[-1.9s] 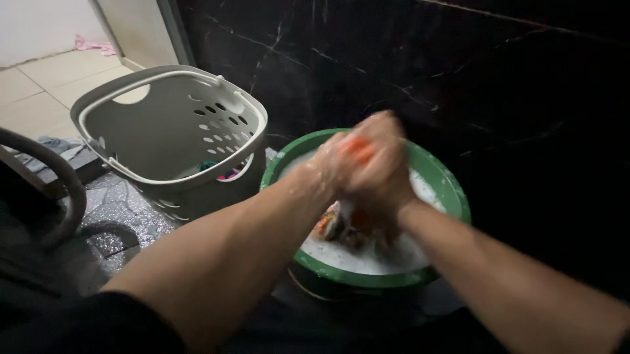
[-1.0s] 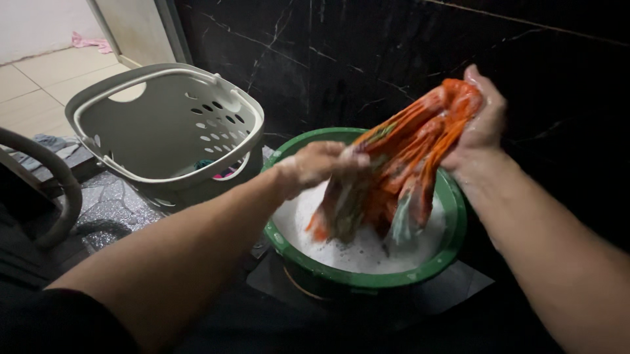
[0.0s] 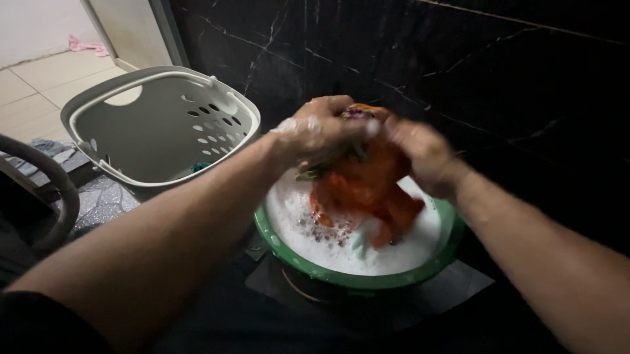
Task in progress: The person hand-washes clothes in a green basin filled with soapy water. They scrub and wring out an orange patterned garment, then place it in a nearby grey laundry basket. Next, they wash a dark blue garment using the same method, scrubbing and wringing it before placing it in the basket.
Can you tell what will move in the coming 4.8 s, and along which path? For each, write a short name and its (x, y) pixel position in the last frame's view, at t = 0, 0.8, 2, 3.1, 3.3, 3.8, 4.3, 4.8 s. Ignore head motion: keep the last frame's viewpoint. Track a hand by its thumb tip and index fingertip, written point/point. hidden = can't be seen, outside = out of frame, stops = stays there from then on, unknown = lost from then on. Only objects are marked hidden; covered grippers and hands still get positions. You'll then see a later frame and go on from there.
orange patterned garment: (364, 177) (370, 213) (375, 190) (356, 215) (372, 186) (365, 178) (354, 213) (374, 189)
left hand: (376, 128)/(360, 129) (368, 114)/(386, 133) (379, 121)/(394, 154) (357, 101)/(379, 119) (374, 116)/(393, 138) (374, 103)/(390, 127) (368, 112)/(390, 139) (378, 124)/(386, 155)
right hand: (391, 116)/(366, 132) (341, 132)/(354, 136) (357, 125)/(368, 123) (366, 123)/(370, 137) (372, 114)/(389, 133) (396, 93)/(395, 121) (355, 130)/(364, 124) (387, 114)/(392, 113)

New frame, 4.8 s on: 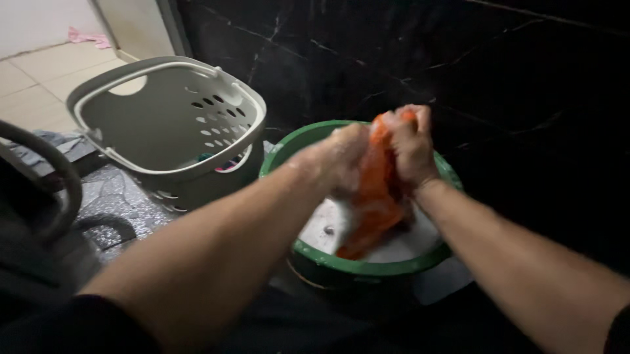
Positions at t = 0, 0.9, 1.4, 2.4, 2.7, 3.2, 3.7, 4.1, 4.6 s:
orange patterned garment: (377, 185) (374, 176) (354, 182) (374, 220) (367, 171) (371, 207) (377, 181) (361, 185) (383, 178)
left hand: (382, 121)/(389, 152) (375, 135)/(393, 152) (376, 123)/(376, 142) (360, 147)/(358, 143) (376, 115)/(377, 132) (367, 98)/(391, 125) (382, 120)/(384, 147) (389, 148)/(381, 151) (371, 177)/(362, 164)
right hand: (391, 110)/(396, 110) (372, 112)/(379, 114) (389, 126)/(367, 130) (349, 132)/(357, 129) (395, 95)/(372, 116) (351, 137)/(365, 125) (378, 124)/(386, 124) (391, 119)/(398, 128) (423, 82)/(402, 94)

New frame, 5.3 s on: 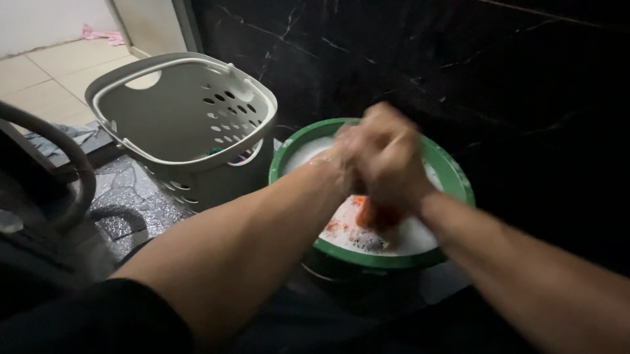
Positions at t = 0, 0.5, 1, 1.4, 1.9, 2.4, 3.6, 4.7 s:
orange patterned garment: (374, 209) (397, 171) (369, 212) (372, 174) (396, 145) (370, 204) (364, 183) (376, 162)
left hand: (387, 121)/(402, 137) (394, 156)/(390, 167) (386, 119)/(404, 154) (379, 114)/(405, 144) (355, 146)/(369, 161) (375, 148)/(391, 161) (359, 108)/(390, 123) (354, 138)/(347, 138)
right hand: (367, 127)/(377, 142) (434, 77)/(407, 96) (367, 131)/(378, 136) (384, 131)/(386, 118) (467, 55)/(450, 77) (358, 147)/(369, 146) (417, 67)/(408, 71) (369, 138)/(369, 134)

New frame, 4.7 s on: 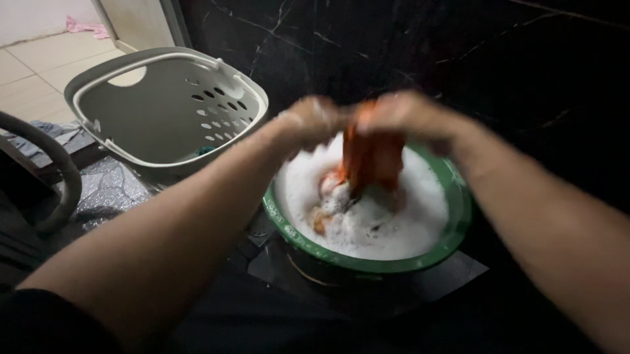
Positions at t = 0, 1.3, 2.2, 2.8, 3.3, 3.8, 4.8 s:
orange patterned garment: (372, 157) (361, 92) (367, 133) (378, 130) (357, 131) (389, 140) (373, 146)
left hand: (350, 133)/(342, 133) (344, 111)/(345, 96) (347, 114)/(373, 155) (348, 105)/(384, 116) (382, 134)/(383, 143) (402, 92)/(414, 112) (374, 109)/(389, 136)
right hand: (365, 134)/(365, 129) (408, 139)/(409, 112) (367, 149)/(365, 106) (370, 125)/(385, 106) (393, 137)/(370, 145) (412, 107)/(357, 114) (428, 81)/(380, 91)

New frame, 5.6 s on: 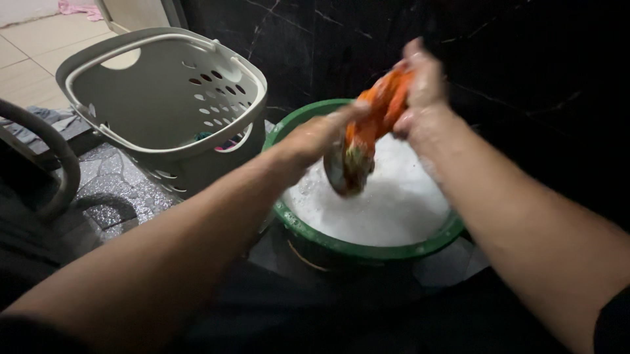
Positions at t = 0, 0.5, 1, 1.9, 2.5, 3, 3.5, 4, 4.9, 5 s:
orange patterned garment: (369, 123) (375, 111) (331, 137) (364, 148) hidden hidden (211, 137) stops
dark blue garment: hidden hidden hidden hidden hidden hidden (372, 153) (352, 176) (373, 151) (369, 155)
left hand: (360, 110)/(346, 128) (334, 60)/(343, 76) (438, 137)/(443, 122) (416, 223)/(424, 218) (348, 95)/(350, 95) (274, 108)/(265, 82) (340, 187)/(337, 158) (331, 136)/(326, 142) (336, 148)/(314, 139) (329, 142)/(310, 136)
right hand: (422, 40)/(400, 72) (444, 62)/(416, 85) (401, 138)/(399, 145) (323, 102)/(350, 133) (360, 101)/(352, 122) (360, 228)/(362, 221) (375, 109)/(366, 104) (377, 186)/(375, 157) (384, 122)/(380, 117) (366, 132)/(368, 126)

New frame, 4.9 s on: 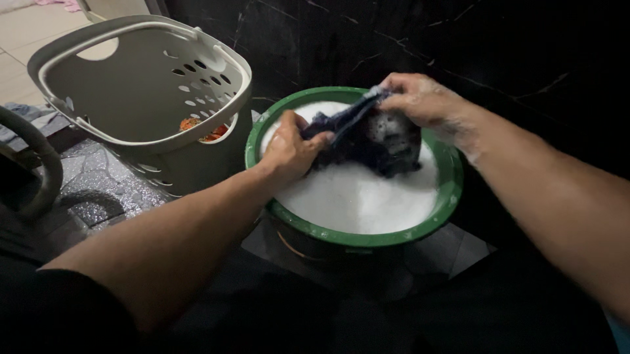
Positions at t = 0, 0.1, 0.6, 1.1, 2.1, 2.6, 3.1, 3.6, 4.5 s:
dark blue garment: (366, 140) (363, 144) (369, 134) (377, 123) (373, 136) (359, 169) (400, 174) (372, 162) (347, 167)
left hand: (329, 137)/(306, 129) (321, 131)/(302, 125) (331, 197)/(319, 174) (326, 156)/(308, 125) (339, 184)/(331, 172) (344, 160)/(331, 138) (302, 175)/(302, 171) (293, 181)/(303, 145) (359, 127)/(377, 142)
right hand: (378, 109)/(373, 104) (359, 120)/(361, 114) (352, 158)/(352, 155) (403, 39)/(400, 60) (392, 97)/(394, 80) (396, 194)/(385, 151) (415, 140)/(398, 131) (475, 131)/(463, 116) (348, 106)/(350, 119)

